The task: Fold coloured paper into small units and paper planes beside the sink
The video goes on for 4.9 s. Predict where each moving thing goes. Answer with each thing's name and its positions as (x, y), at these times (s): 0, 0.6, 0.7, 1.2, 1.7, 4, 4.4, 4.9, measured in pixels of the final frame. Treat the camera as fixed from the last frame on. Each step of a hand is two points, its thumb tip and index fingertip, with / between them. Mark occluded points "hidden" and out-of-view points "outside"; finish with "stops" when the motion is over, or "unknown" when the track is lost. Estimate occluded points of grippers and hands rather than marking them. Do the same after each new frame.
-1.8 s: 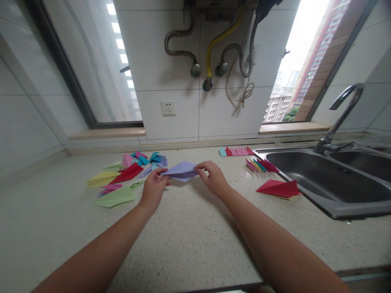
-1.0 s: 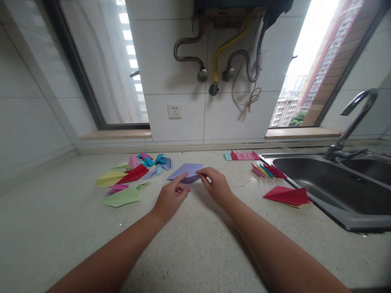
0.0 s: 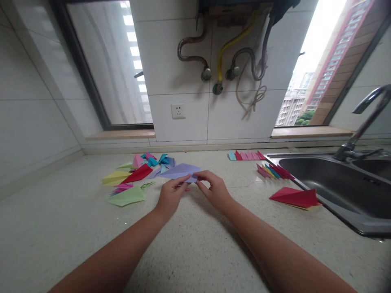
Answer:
lavender paper plane: (183, 172) (182, 172) (183, 172) (193, 171) (194, 175) (296, 196) (299, 198) (302, 199)
left hand: (189, 183)/(190, 175) (189, 182)/(190, 176) (189, 182)/(191, 176) (185, 180)/(184, 174) (183, 182)/(185, 177) (184, 185)/(184, 187) stops
right hand: (197, 182)/(193, 176) (197, 179)/(193, 178) (198, 179)/(193, 178) (206, 173)/(201, 171) (207, 174)/(203, 170) (318, 189)/(310, 188) (321, 181)/(310, 177) (202, 191)/(199, 190)

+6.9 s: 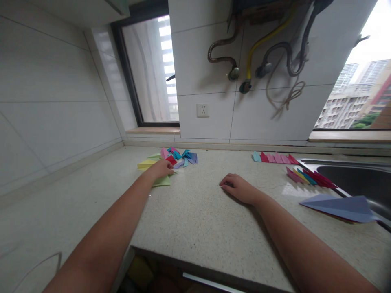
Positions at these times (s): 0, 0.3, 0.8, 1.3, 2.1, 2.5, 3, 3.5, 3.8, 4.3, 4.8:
small light green folded paper unit: (173, 171) (173, 171) (188, 167) (217, 177) stops
left hand: (174, 173)/(172, 171) (171, 177)/(173, 172) (189, 171)/(190, 166) (218, 180)/(217, 174) (219, 183)/(218, 176) (217, 182)/(216, 178) (216, 183)/(216, 180) (216, 182)/(216, 179) (216, 181)/(216, 179) (215, 180)/(214, 176) (215, 178)/(216, 175)
right hand: (224, 186)/(221, 187) (223, 186)/(221, 187) (223, 187)/(221, 187) (222, 181)/(219, 180) (221, 179)/(221, 179) (220, 180)/(221, 180) (220, 181)/(219, 181) (220, 180)/(220, 180) (220, 181)/(218, 180) stops

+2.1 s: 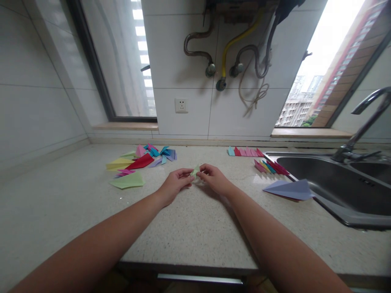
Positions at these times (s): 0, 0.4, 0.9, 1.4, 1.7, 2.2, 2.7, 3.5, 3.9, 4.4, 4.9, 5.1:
left hand: (194, 178)/(194, 171) (193, 177)/(193, 173) (192, 178)/(193, 175) (192, 177)/(193, 174) (192, 176)/(193, 174) (192, 175)/(191, 171) (191, 173)/(192, 171) (192, 170)/(192, 170) (190, 168)/(193, 168) (188, 168)/(192, 167) (192, 173)/(187, 167) (192, 175)/(190, 172)
right hand: (197, 173)/(198, 174) (196, 175)/(197, 175) (196, 176)/(195, 175) (197, 174)/(196, 175) (196, 176)/(195, 175) (197, 174)/(196, 173) (196, 173)/(195, 172) (196, 172)/(193, 170) (198, 170)/(193, 168) (199, 169)/(193, 168) (198, 172)/(202, 167) (197, 174)/(197, 169)

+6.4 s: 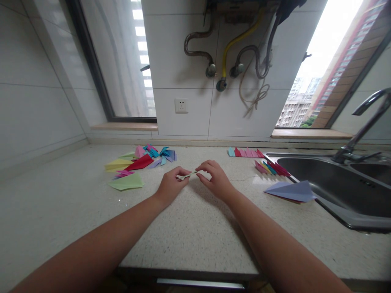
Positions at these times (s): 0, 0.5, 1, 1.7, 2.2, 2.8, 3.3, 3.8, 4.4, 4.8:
left hand: (189, 177)/(190, 175) (190, 178)/(190, 175) (190, 178)/(191, 175) (189, 178)/(190, 173) (188, 179)/(193, 171) (188, 179)/(193, 172) (189, 183)/(195, 175) (188, 181)/(194, 178) (193, 182)/(198, 172) (194, 178)/(192, 174)
right hand: (199, 175)/(196, 172) (198, 178)/(194, 177) (197, 180)/(193, 177) (197, 183)/(189, 175) (196, 184)/(187, 177) (196, 187)/(188, 179) (194, 182)/(190, 182) (194, 182)/(189, 181) (199, 176)/(201, 173) (196, 175)/(199, 173)

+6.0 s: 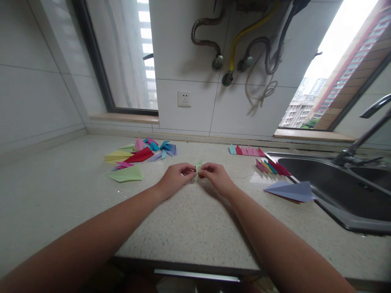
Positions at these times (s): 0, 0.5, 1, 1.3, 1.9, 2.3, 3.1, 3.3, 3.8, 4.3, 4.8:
small light green folded paper unit: (198, 169) (198, 169) (197, 169) (197, 170) (192, 163) (190, 161) (203, 151) (221, 144) (209, 152) (210, 153) (254, 161)
left hand: (196, 174)/(197, 172) (195, 176)/(196, 174) (194, 175)/(195, 175) (193, 174)/(195, 175) (192, 169)/(191, 167) (188, 165)/(189, 164) (190, 167)/(191, 165) (193, 172)/(194, 171) (196, 178)/(198, 178) (197, 181)/(199, 181) (198, 187)/(199, 190)
right hand: (199, 172)/(200, 172) (198, 172)/(200, 173) (198, 173)/(199, 173) (198, 174)/(199, 175) (195, 175)/(196, 173) (200, 171)/(199, 172) (209, 162)/(208, 165) (219, 157)/(217, 161) (222, 162)/(220, 163) (227, 163)/(224, 163) (261, 165)/(263, 169)

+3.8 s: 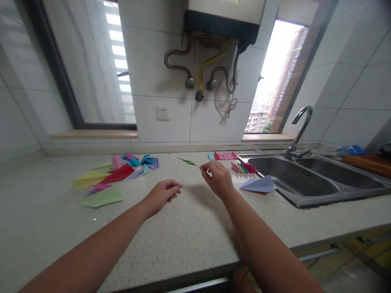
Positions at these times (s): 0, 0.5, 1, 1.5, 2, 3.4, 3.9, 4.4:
small light green folded paper unit: (189, 162) (190, 162) (228, 164) stops
left hand: (180, 187)/(181, 187) (181, 190)/(183, 191) (183, 196)/(184, 199) (182, 196)/(184, 199) (183, 196)/(184, 199) (183, 197)/(184, 200) (183, 197)/(185, 199) (184, 193)/(188, 193)
right hand: (201, 169)/(200, 170) (206, 169)/(203, 169) (234, 167)/(236, 170) (235, 170)/(239, 173) (237, 170)/(241, 173) (237, 170)/(241, 173) (213, 166)/(213, 167) (175, 188)/(170, 182)

